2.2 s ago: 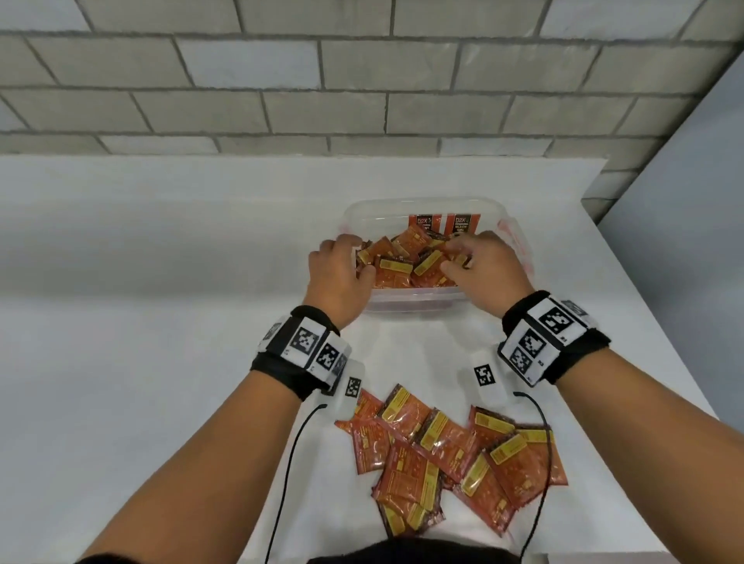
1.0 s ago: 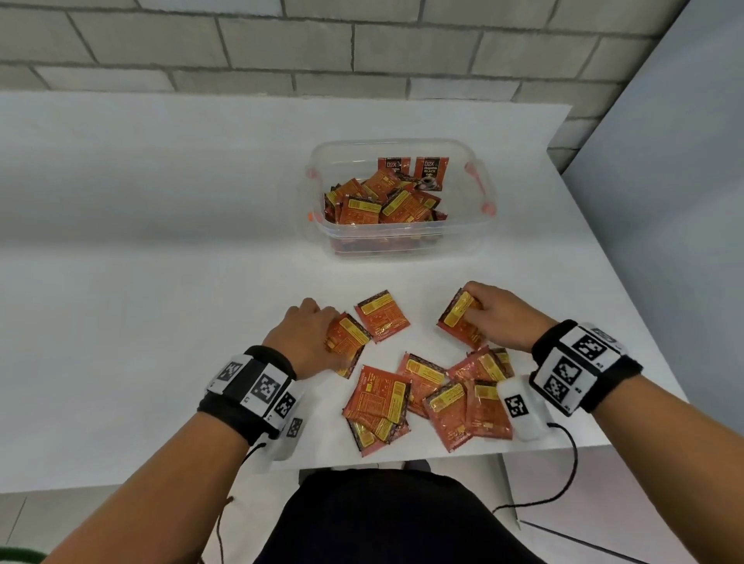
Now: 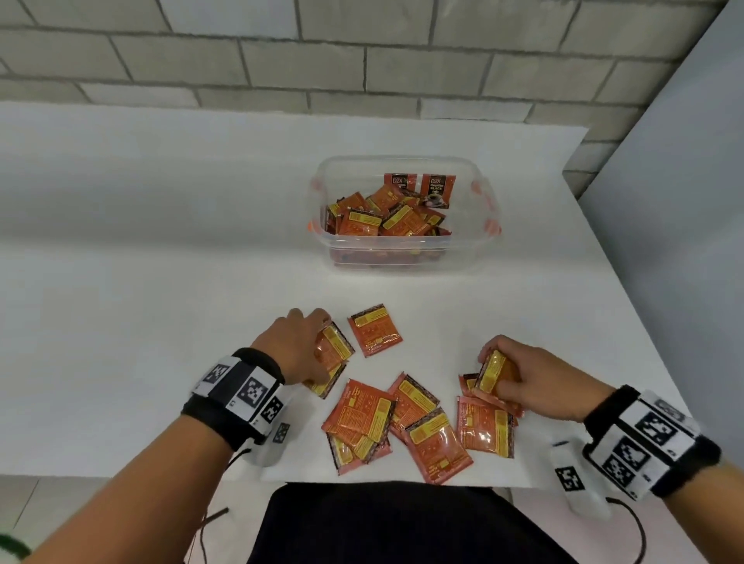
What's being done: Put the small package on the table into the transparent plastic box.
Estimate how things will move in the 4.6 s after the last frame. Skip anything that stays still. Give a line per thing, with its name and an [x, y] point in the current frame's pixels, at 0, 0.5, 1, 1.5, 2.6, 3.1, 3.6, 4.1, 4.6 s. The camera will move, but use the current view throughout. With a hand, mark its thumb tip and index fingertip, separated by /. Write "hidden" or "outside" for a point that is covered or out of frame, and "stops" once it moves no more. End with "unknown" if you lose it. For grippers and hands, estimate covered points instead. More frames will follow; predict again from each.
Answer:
small bunch of orange packets: [330, 355] [325, 354] [315, 346] [380, 393] [358, 356] [374, 327] [375, 319] [361, 291] [320, 212]
bunch of orange packets: [498, 376] [474, 400] [485, 377] [487, 383] [433, 426] [427, 400] [408, 387] [411, 380] [421, 298]
small orange packet: [374, 329] [374, 329] [374, 329] [374, 329] [374, 329] [376, 314] [374, 303] [360, 282] hidden
small orange packet: [437, 445] [437, 445] [437, 445] [437, 445] [437, 445] [416, 405] hidden hidden hidden
small orange packet: [412, 401] [412, 401] [412, 401] [412, 401] [412, 401] [398, 395] [391, 379] hidden hidden
left hand: [330, 380]/[327, 321] [327, 376]/[319, 326] [315, 368]/[309, 335] [375, 435]/[382, 380] [360, 389]/[356, 339] [377, 352]/[369, 311] [378, 342]/[365, 301] [367, 307]/[356, 269] [315, 223]/[315, 201]
right hand: [489, 386]/[477, 366] [463, 427]/[458, 385] [469, 393]/[465, 351] [477, 404]/[481, 364] [423, 447]/[407, 391] [417, 423]/[409, 369] [398, 405]/[400, 355] [414, 392]/[412, 363] [421, 312]/[419, 295]

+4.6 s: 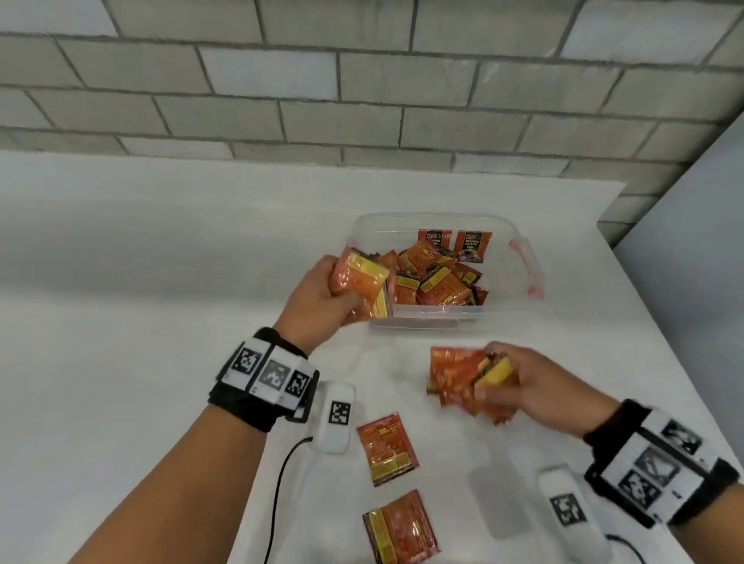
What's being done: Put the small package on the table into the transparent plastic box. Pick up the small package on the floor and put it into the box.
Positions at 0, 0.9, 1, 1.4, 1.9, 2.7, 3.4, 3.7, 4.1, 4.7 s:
small bunch of orange packets: [364, 285] [402, 257] [403, 257] [391, 261] [391, 261] hidden hidden hidden hidden hidden
bunch of orange packets: [471, 380] [442, 260] [441, 263] [437, 271] [437, 271] hidden hidden hidden hidden hidden
small orange packet: [387, 448] [387, 448] [387, 448] [387, 448] [383, 445] [396, 274] [393, 284] [389, 287] [389, 287] hidden
small orange packet: [401, 529] [401, 529] [401, 529] [401, 529] [402, 527] [440, 266] [434, 277] [442, 281] [442, 281] hidden
left hand: [358, 295]/[359, 273] [398, 235]/[384, 212] [399, 235]/[385, 211] [388, 399]/[367, 377] [385, 452]/[374, 425] [385, 271]/[377, 254] [381, 280]/[373, 266] [344, 496]/[349, 515] outside unknown
right hand: [472, 397]/[470, 378] [423, 228]/[443, 244] [428, 226]/[448, 242] [402, 389]/[406, 374] [405, 547]/[396, 498] [450, 260]/[457, 247] [440, 270]/[448, 259] [510, 316]/[508, 295] outside unknown

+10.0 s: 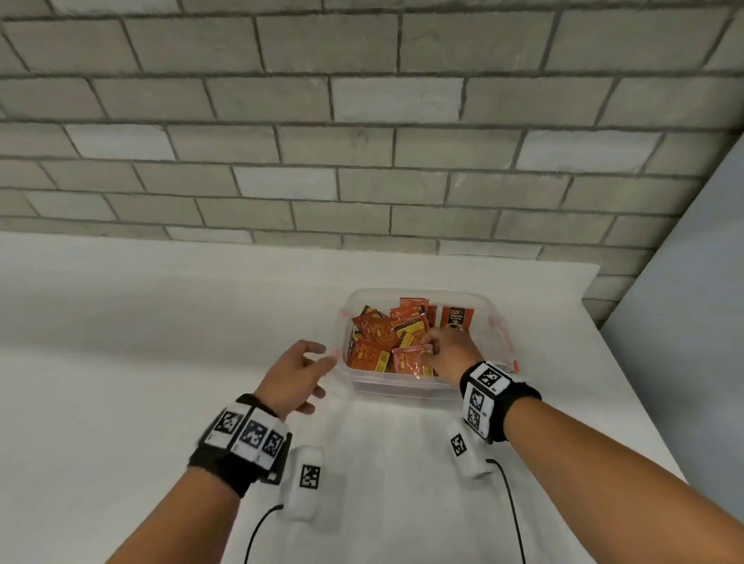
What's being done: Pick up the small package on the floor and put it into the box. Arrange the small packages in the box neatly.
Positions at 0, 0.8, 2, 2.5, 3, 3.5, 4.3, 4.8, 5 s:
transparent plastic box: [424, 343] [422, 376] [427, 464] [425, 480] [419, 475] stops
small orange packet: [413, 361] [414, 524] stops
orange and black packet: [457, 317] [457, 317] [457, 317] [457, 317] [457, 317] [457, 317] [457, 317] [440, 421] [433, 412]
left hand: [335, 355]/[329, 352] [342, 383]/[329, 356] [327, 452]/[318, 407] [321, 469]/[316, 425] [327, 451]/[327, 407] stops
right hand: [416, 355]/[419, 343] [509, 402]/[516, 375] [537, 502]/[544, 447] [538, 522]/[546, 463] [463, 450]/[485, 443] [422, 443]/[434, 447] [429, 431]/[466, 428] [439, 442]/[436, 431] [430, 430]/[443, 438]

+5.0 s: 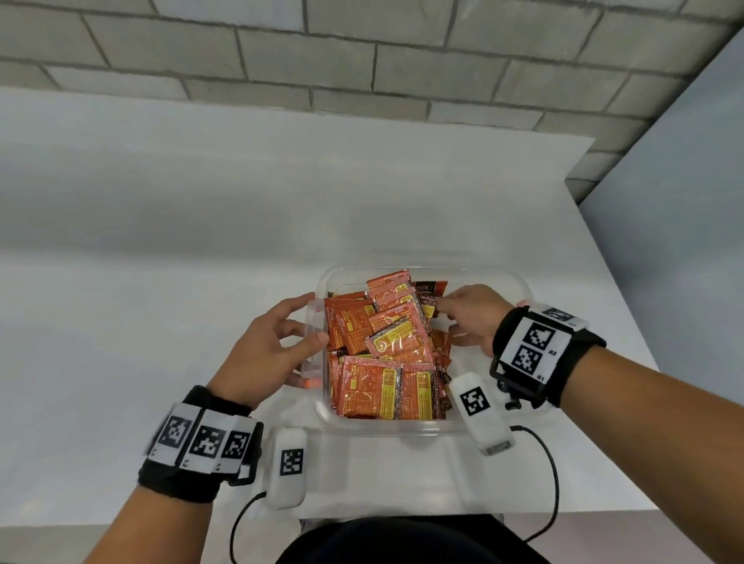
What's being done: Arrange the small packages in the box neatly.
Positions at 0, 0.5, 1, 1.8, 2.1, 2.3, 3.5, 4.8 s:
right hand: [434, 307]/[442, 315] [414, 268]/[426, 295] [400, 258]/[402, 294] [413, 282]/[412, 319] [422, 305]/[426, 336] [411, 311]/[421, 333] [404, 367]/[422, 346] [368, 371]/[388, 334]

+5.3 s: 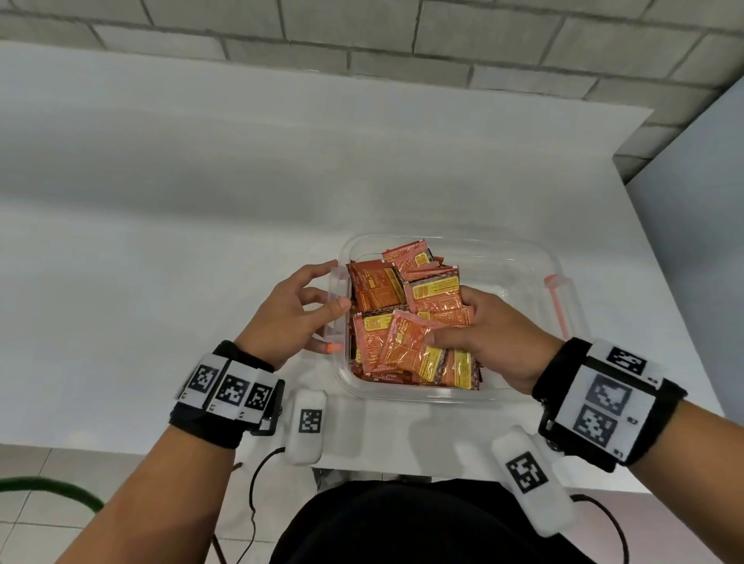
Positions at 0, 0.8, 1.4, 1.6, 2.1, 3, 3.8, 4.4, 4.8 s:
small orange packet: [458, 369] [556, 313] hidden hidden hidden hidden hidden hidden hidden
small orange packet: [414, 345] [500, 273] hidden hidden hidden hidden hidden hidden hidden
stack of orange packets: [437, 320] [530, 255] [469, 235] [460, 239] [471, 247] [463, 237] [462, 220] [481, 238] [490, 248]
left hand: [349, 299]/[342, 263] [404, 217]/[399, 186] [480, 223]/[508, 226] [460, 226]/[490, 235] [468, 255]/[488, 232] [477, 233]/[486, 222] [457, 232]/[467, 207] [464, 219]/[477, 220] [492, 235]/[497, 240]
right hand: [420, 341]/[416, 301] [523, 278]/[498, 230] [469, 234]/[452, 208] [462, 240]/[488, 187] [501, 249]/[512, 191] [480, 262]/[492, 235] [525, 237]/[510, 232] [524, 244]/[519, 224] [515, 247]/[508, 230]

